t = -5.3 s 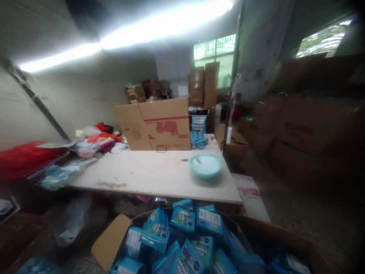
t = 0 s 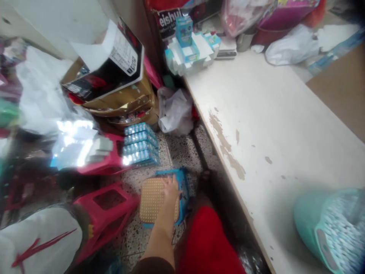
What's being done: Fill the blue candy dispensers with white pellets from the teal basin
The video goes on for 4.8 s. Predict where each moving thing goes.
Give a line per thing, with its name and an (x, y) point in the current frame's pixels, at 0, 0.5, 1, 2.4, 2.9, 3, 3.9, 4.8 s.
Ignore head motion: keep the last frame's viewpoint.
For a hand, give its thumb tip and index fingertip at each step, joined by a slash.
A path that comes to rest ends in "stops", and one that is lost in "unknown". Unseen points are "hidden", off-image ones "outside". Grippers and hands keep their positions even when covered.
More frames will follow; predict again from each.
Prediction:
blue stool with woven mat: (162, 199) (141, 225) hidden hidden hidden hidden hidden hidden
teal basin of white pellets: (338, 231) (338, 231) (338, 231) hidden hidden hidden (301, 148) (301, 148)
metal scoop: (327, 251) (327, 251) (327, 251) (327, 251) (327, 251) (327, 251) (285, 130) (299, 131)
left hand: (182, 192)/(174, 176) (188, 197)/(186, 196) (319, 165)/(302, 165) unknown

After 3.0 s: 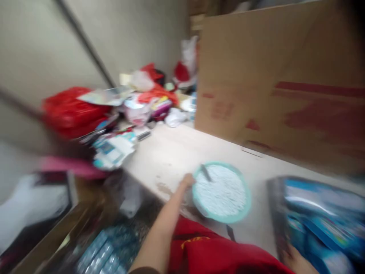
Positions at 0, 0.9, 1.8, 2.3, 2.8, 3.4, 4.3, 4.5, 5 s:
metal scoop: (206, 173) (227, 163) (245, 178) (216, 170) (223, 175) (267, 162) (224, 168) (225, 173) (260, 159)
blue candy dispenser: hidden hidden outside (260, 224) (259, 202) (238, 187) (253, 191) (255, 193) (235, 184)

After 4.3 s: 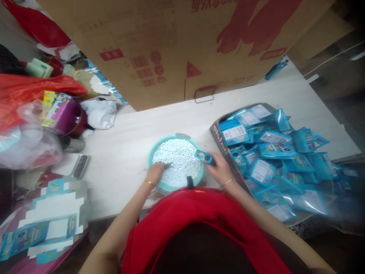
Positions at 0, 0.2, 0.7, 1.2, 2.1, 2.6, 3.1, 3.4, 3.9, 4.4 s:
metal scoop: (167, 165) (174, 166) (177, 163) (173, 158) (175, 164) (178, 158) (173, 165) (177, 165) (185, 158) (173, 162)
blue candy dispenser: (204, 157) (204, 157) (190, 161) (191, 159) (189, 159) (191, 163) (202, 156) (199, 156) (191, 160) (206, 154)
left hand: (165, 168)/(166, 168) (175, 168)/(176, 166) (168, 169)/(169, 166) (161, 164)/(162, 164) (166, 169)/(168, 165) (164, 165)/(164, 166) (174, 168)/(175, 166) (169, 168)/(170, 164) (174, 164)/(175, 170) (173, 164)/(174, 163)
right hand: (205, 163)/(205, 154) (206, 163)/(207, 155) (195, 166)/(189, 157) (195, 165)/(190, 156) (195, 165)/(189, 156) (191, 166)/(185, 158) (203, 162)/(204, 153) (201, 163)/(199, 154) (190, 165)/(185, 156) (207, 161)/(208, 153)

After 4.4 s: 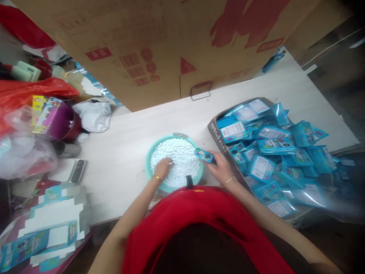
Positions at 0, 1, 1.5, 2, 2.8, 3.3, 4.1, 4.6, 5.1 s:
metal scoop: (171, 163) (184, 163) (190, 159) (137, 116) (133, 110) (163, 180) (173, 173) (181, 164) (167, 166)
blue candy dispenser: (204, 155) (186, 164) (186, 162) (136, 120) (132, 114) (131, 119) stops
blue candy dispenser: hidden hidden (237, 129) (228, 126) (219, 137) (211, 186) (199, 162) (188, 164) (194, 164)
left hand: (171, 165)/(172, 163) (167, 171)/(179, 162) (181, 165)/(180, 159) (134, 120)/(131, 119) (134, 117)/(129, 113) (160, 184)/(161, 184) (166, 174)/(167, 170) (170, 170)/(174, 170) (164, 169)/(164, 168)
right hand: (205, 161)/(206, 153) (187, 168)/(184, 159) (186, 165)/(185, 151) (232, 142)/(221, 128) (227, 129)/(219, 125) (217, 181)/(209, 173) (203, 168)/(201, 160) (193, 169)/(188, 161) (193, 169)/(194, 165)

